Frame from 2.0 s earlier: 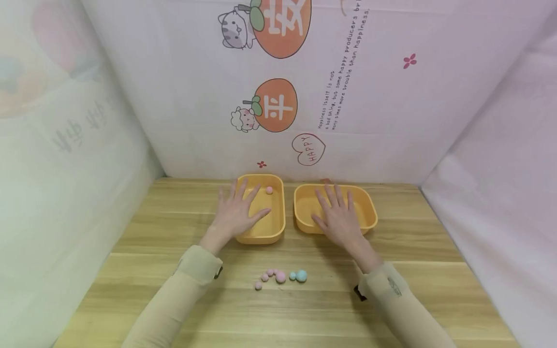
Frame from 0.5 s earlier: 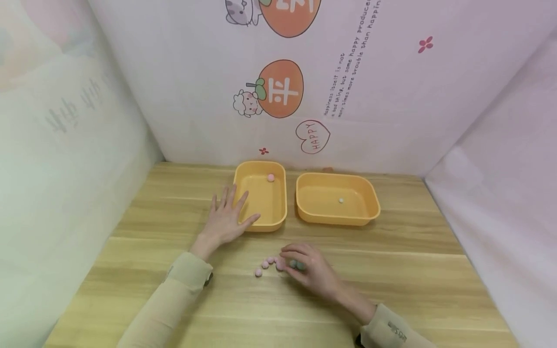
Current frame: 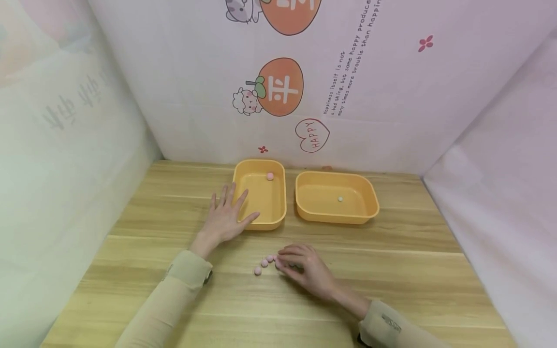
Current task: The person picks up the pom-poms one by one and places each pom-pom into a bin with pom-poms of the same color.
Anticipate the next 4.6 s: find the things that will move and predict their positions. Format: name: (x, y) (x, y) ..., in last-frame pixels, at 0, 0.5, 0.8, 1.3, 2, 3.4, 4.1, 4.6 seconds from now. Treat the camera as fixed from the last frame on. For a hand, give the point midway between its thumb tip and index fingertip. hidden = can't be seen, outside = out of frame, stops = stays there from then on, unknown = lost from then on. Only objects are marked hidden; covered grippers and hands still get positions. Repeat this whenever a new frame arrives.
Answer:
large pink pom-pom: (279, 264) (279, 263) (281, 260) (284, 254) (288, 234) (280, 209) (272, 195) (268, 189)
right hand: (284, 266) (282, 263) (282, 261) (287, 256) (293, 235) (284, 209) (275, 194) (270, 188)

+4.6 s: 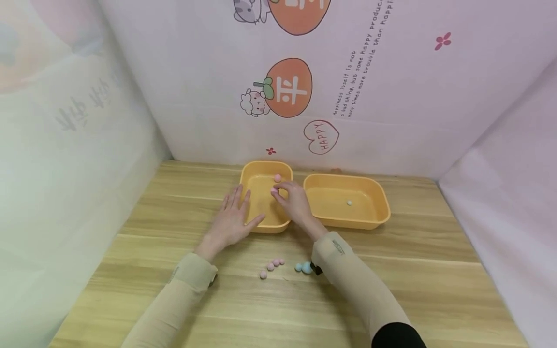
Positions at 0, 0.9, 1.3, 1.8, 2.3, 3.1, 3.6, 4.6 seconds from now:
right hand: (277, 190) (276, 189) (287, 209) (290, 235) (289, 253) (282, 260) (281, 264) (284, 260)

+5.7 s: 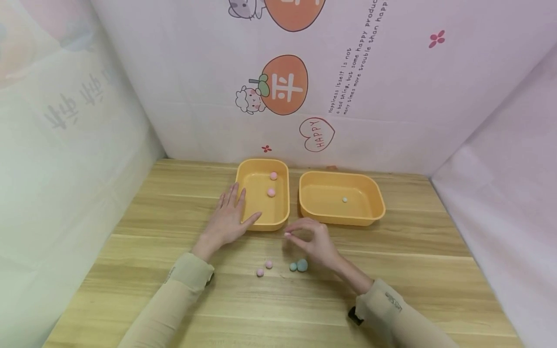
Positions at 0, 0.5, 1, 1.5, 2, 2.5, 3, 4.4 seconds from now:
tiny pink pom-pom: (287, 235) (287, 220) (285, 206) (281, 194) (276, 184) (275, 183) hidden (280, 198)
right hand: (291, 235) (292, 221) (290, 206) (286, 194) (279, 184) (277, 181) (280, 184) (287, 224)

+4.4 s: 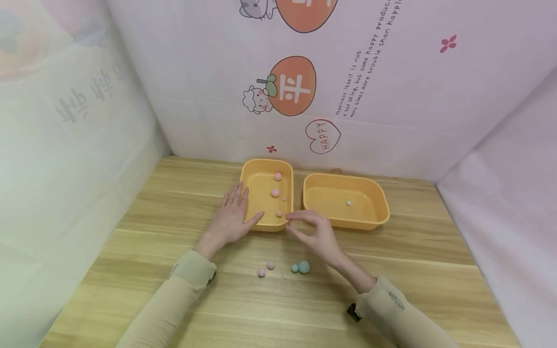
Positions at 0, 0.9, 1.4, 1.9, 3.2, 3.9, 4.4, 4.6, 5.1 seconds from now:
medium pink pom-pom: (271, 265) (271, 265) (271, 265) (271, 265) (271, 266) (277, 259) (283, 249) (285, 244) (290, 235)
right hand: (292, 225) (283, 257) (276, 265) (274, 266) (273, 266) (279, 261) (286, 250) (289, 245) (293, 236)

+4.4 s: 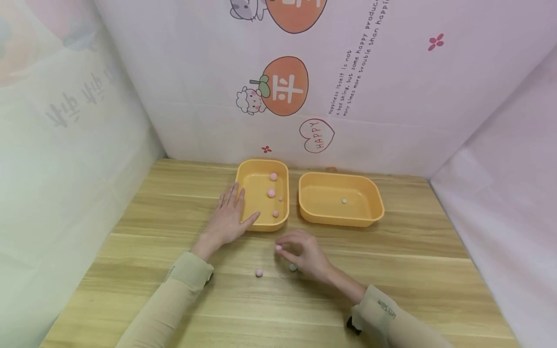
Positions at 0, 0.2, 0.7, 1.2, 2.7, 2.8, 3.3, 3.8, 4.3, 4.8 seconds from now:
medium pink pom-pom: (278, 248) (281, 243) (285, 234) (287, 222) (279, 185) (279, 184) (279, 184) (279, 195) stops
right hand: (282, 249) (285, 244) (288, 234) (289, 222) (282, 185) (281, 184) (283, 184) (288, 189) (289, 213) (286, 233)

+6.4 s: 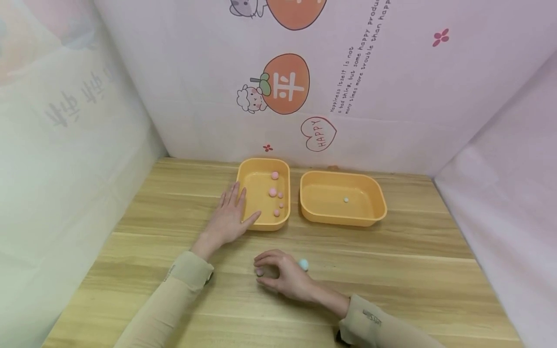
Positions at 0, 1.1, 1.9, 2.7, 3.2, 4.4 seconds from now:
medium pink pom-pom: (259, 272) (260, 273) (262, 273) (265, 268) (270, 255) (280, 201)
right hand: (261, 274) (263, 275) (264, 274) (268, 269) (274, 256) (283, 200)

